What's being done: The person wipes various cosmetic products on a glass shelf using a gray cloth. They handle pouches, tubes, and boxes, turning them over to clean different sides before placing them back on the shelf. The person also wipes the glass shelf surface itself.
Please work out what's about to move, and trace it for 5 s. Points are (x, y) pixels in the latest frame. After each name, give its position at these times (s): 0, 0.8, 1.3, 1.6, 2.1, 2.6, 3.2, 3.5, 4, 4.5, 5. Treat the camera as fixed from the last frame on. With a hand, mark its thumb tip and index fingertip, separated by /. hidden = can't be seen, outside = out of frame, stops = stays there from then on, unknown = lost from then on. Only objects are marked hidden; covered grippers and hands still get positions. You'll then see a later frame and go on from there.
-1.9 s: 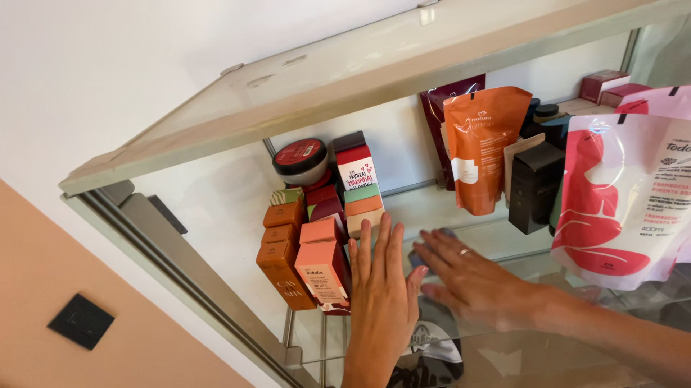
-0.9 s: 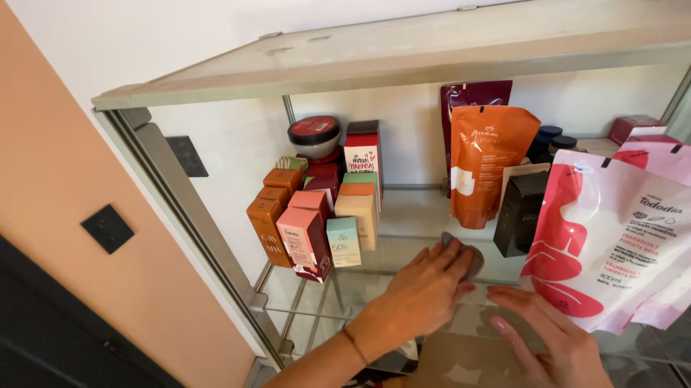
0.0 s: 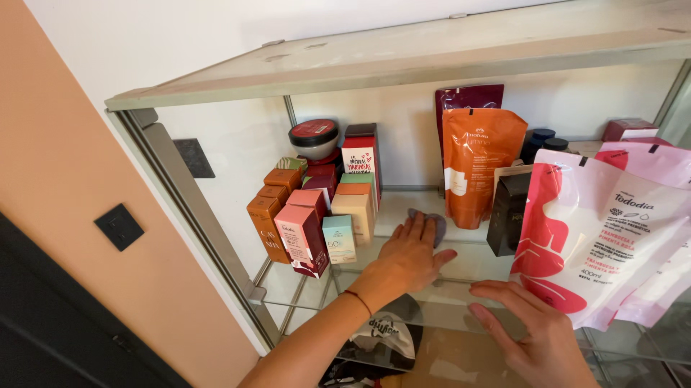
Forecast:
gray cloth: (429, 224) (441, 213) (397, 194) (396, 231) (391, 301) (417, 246) (397, 142) (388, 102) (404, 93) (379, 95) hidden
left hand: (454, 252)/(433, 220) (438, 230)/(436, 215) (411, 226)/(410, 216) (405, 265)/(404, 248) (395, 335)/(389, 300) (394, 267)/(409, 235) (400, 211)/(395, 205) (410, 229)/(406, 229) (405, 225)/(398, 238) (403, 227)/(396, 241) (403, 230)/(394, 246)
right hand: (477, 312)/(474, 294) (472, 312)/(470, 292) (474, 317)/(471, 297) (472, 318)/(469, 300) (472, 320)/(466, 301) (405, 266)/(398, 228) (404, 156)/(409, 140) (400, 112)/(393, 105) (406, 105)/(400, 95) (379, 110)/(375, 103) (417, 83)/(411, 93)

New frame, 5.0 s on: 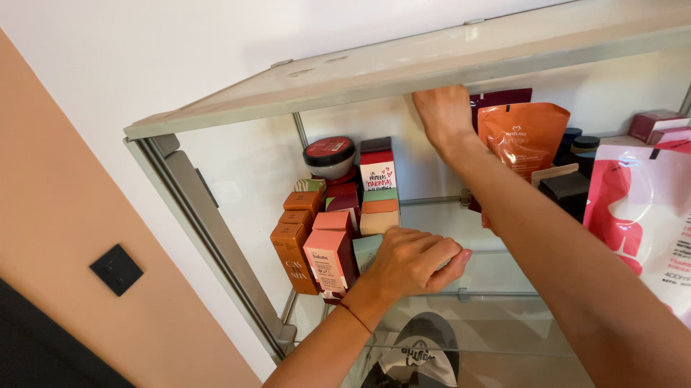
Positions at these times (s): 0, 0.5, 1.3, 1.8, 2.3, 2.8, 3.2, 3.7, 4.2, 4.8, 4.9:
gray cloth: hidden hidden (399, 136) (404, 177) (407, 192) (429, 182) (433, 113) (434, 97) (419, 174) (410, 170) (409, 170)
left hand: (458, 244)/(448, 262) (457, 247)/(447, 266) (458, 248)/(446, 267) (442, 236)/(433, 258) (440, 232)/(425, 257) (440, 233)/(432, 252) stops
right hand: (432, 91)/(426, 101) (432, 96)/(426, 97) (406, 145)/(405, 151) (412, 180)/(411, 187) (415, 203)/(416, 207) (443, 199)/(439, 198) (432, 136)/(428, 135) (421, 116)/(419, 113) (426, 187)/(424, 187) (414, 99)/(413, 102) (414, 97)/(412, 100)

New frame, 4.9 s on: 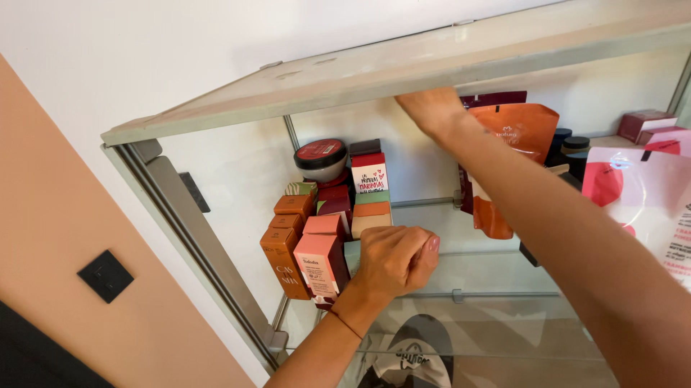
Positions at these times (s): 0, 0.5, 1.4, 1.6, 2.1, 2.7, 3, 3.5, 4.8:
gray cloth: (403, 170) (394, 166) (424, 186) (429, 190) (416, 211) (428, 213) (411, 211) (432, 224) (428, 214)
right hand: (407, 97)/(405, 100) (400, 174)/(399, 177) (443, 220)/(444, 225) (436, 213)/(434, 215) (421, 216)/(405, 213) (440, 219)/(441, 232) (417, 218)/(415, 222) (446, 232)/(441, 237) (439, 222)/(438, 231)

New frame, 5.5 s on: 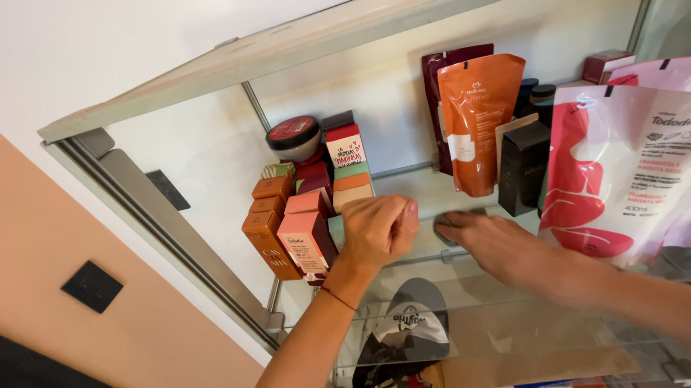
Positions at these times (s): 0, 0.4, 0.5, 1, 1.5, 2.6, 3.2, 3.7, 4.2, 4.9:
gray cloth: (448, 227) (428, 202) (420, 190) (423, 224) (429, 274) (462, 283) (456, 243) (443, 198) (468, 202) (452, 295)
left hand: (411, 203)/(407, 220) (409, 204)/(408, 221) (411, 204)/(409, 220) (411, 200)/(405, 221) (412, 202)/(405, 219) (413, 201)/(404, 220) (489, 285)/(496, 258) (423, 227)/(446, 200) (457, 226)/(479, 207) (433, 322)/(468, 299)
right hand: (475, 241)/(447, 237) (455, 214)/(429, 215) (438, 204)/(426, 207) (404, 210)/(397, 217) (477, 292)/(407, 285) (534, 307)/(441, 292) (534, 295)/(518, 269) (569, 291)/(562, 278) (568, 283)/(564, 282) (571, 287)/(563, 284)

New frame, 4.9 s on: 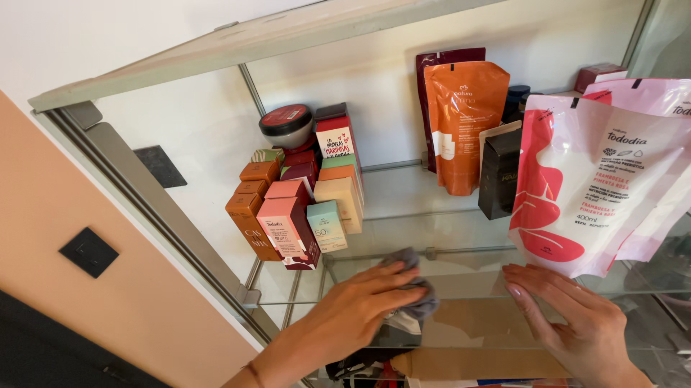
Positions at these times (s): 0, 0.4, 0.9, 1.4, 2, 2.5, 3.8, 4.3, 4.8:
gray cloth: (410, 285) (345, 278) (479, 276) (451, 260) (394, 274) (392, 186) (515, 340) (633, 311) (552, 224)
pink and white Tododia refill pouch: (585, 186) (585, 186) (585, 186) (585, 186) (585, 186) (585, 186) (585, 186) (577, 188) (449, 188)
left hand: (391, 307)/(423, 289) (326, 309)/(362, 283) (461, 300)/(494, 281) (399, 259)/(399, 222) (366, 275)/(373, 210) (360, 274)/(370, 210) (517, 194)/(496, 131) (558, 146)/(537, 144) (421, 137)/(408, 164)
right hand: (517, 286)/(511, 283) (514, 285)/(508, 279) (511, 286)/(508, 274) (451, 285)/(450, 236) (395, 322)/(376, 260) (374, 201)/(390, 181) (521, 353)/(487, 321) (640, 321)/(612, 311) (544, 229)/(540, 214)

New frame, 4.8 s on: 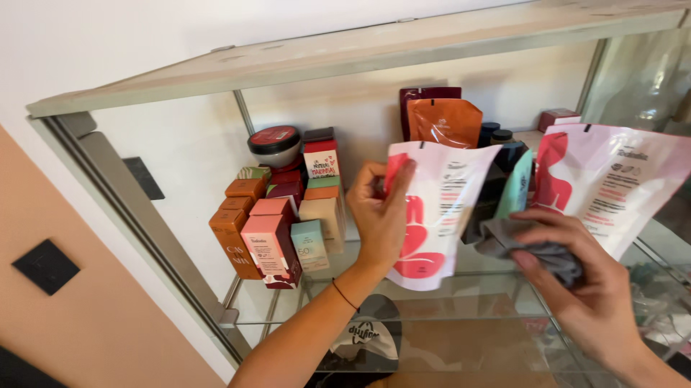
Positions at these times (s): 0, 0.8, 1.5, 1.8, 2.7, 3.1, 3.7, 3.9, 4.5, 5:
gray cloth: (529, 250) (380, 176) (363, 182) (386, 169) (404, 159) (368, 206) (363, 200) (372, 221) (388, 218) (402, 222)
pink and white Tododia refill pouch: (434, 213) (393, 190) (388, 191) (393, 196) (387, 190) (381, 189) (390, 193) (395, 194) (408, 193) (405, 193)
left hand: (412, 164)/(399, 189) (342, 138)/(392, 117) (324, 146)/(383, 119) (360, 152)/(388, 137) (357, 142)/(375, 122) (350, 125)/(370, 132) (334, 138)/(390, 131) (371, 148)/(401, 149) (374, 154)/(383, 155) (373, 152)/(390, 150)
right hand: (522, 254)/(518, 241) (373, 210)/(362, 177) (374, 205)/(353, 179) (389, 189)/(379, 158) (407, 183)/(401, 149) (379, 239)/(363, 229) (377, 231)/(360, 219) (382, 254)/(368, 243) (408, 236)/(385, 228) (426, 251)/(396, 233)

